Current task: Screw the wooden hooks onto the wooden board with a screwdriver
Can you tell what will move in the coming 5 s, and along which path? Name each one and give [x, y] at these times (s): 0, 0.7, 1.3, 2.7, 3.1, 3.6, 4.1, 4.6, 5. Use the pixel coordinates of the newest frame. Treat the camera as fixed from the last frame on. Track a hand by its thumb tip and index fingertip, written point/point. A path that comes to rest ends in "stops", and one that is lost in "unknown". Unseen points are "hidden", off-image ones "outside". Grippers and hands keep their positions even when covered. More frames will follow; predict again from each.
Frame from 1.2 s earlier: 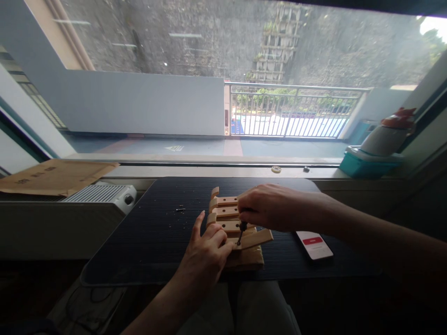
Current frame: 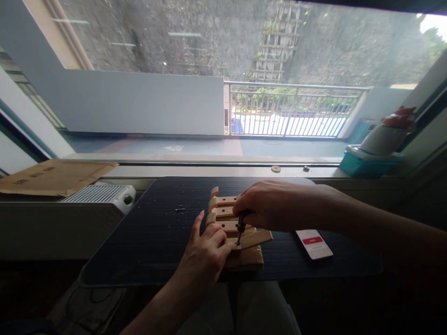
black-handled screwdriver: [241, 225] [240, 225] [239, 226] [241, 231] [243, 234] [241, 233] [243, 233] [242, 237] [242, 233]
left hand: [229, 247]/[234, 249] [230, 247]/[235, 248] [230, 248]/[235, 250] [232, 251]/[234, 257] stops
right hand: [251, 218]/[250, 227] [247, 217]/[246, 224] [240, 216]/[250, 222] [240, 224]/[238, 220] [248, 230]/[240, 224] [239, 233]/[236, 220] [245, 228]/[243, 222] [246, 234]/[237, 228] [238, 228]/[243, 222]

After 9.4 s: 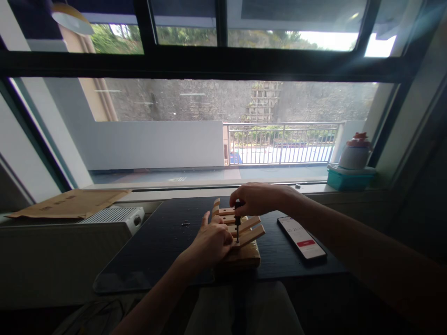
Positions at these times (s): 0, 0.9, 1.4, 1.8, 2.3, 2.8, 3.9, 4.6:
black-handled screwdriver: [237, 221] [255, 236] [249, 244] [249, 246] [250, 247] [256, 237] [237, 227] [235, 225]
left hand: [233, 244]/[234, 251] [234, 244]/[234, 252] [235, 242]/[240, 239] [236, 242]/[239, 237] [237, 243]/[241, 238] [237, 240]/[242, 236] [232, 242]/[233, 247] [233, 242]/[230, 250]
right hand: [236, 216]/[233, 213] [261, 239]/[253, 233] [259, 252]/[247, 245] [257, 254]/[245, 246] [259, 256]/[246, 247] [265, 245]/[252, 239] [236, 220]/[238, 222] [233, 220]/[237, 220]

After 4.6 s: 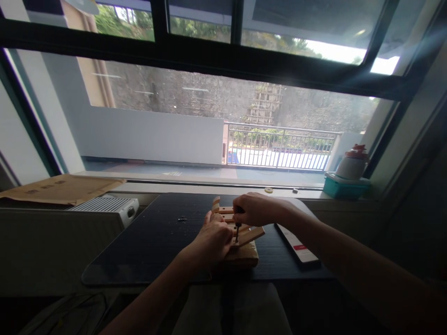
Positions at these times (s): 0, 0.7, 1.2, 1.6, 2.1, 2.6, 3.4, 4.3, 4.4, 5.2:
black-handled screwdriver: [237, 224] [241, 221] stops
left hand: [233, 241]/[230, 248] [234, 241]/[231, 249] [233, 241]/[232, 249] [232, 241]/[231, 249] [225, 243]/[237, 235] [217, 244]/[215, 226] [213, 245]/[221, 219] [214, 244]/[221, 217] [213, 245]/[222, 221] [217, 241]/[231, 236]
right hand: [236, 219]/[239, 219] [240, 214]/[241, 217] [242, 211]/[236, 214] [238, 208]/[239, 210] [239, 209]/[239, 213] [244, 212]/[239, 214] [244, 214]/[241, 215] [247, 211]/[240, 211] stops

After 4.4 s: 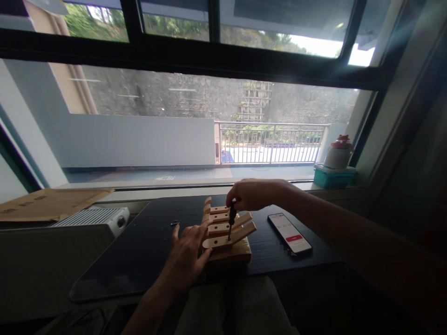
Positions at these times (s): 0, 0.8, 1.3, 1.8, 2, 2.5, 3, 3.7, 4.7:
left hand: [205, 247]/[212, 222] [208, 242]/[222, 236] [213, 244]/[220, 247] [213, 245]/[221, 247] [214, 245]/[221, 247] [216, 243]/[223, 243] [221, 241]/[226, 245] [220, 243]/[228, 246] [209, 243]/[205, 227]

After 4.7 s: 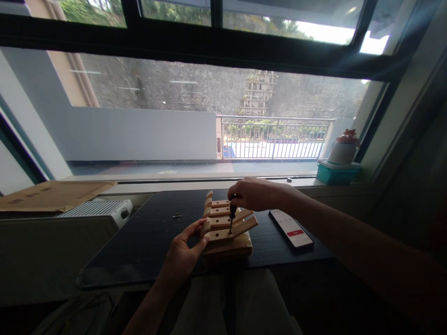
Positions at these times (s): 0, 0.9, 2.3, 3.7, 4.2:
left hand: [209, 236]/[206, 220] [209, 231]/[205, 219] [204, 232]/[211, 220] [224, 238]/[232, 239] [225, 239]/[232, 239]

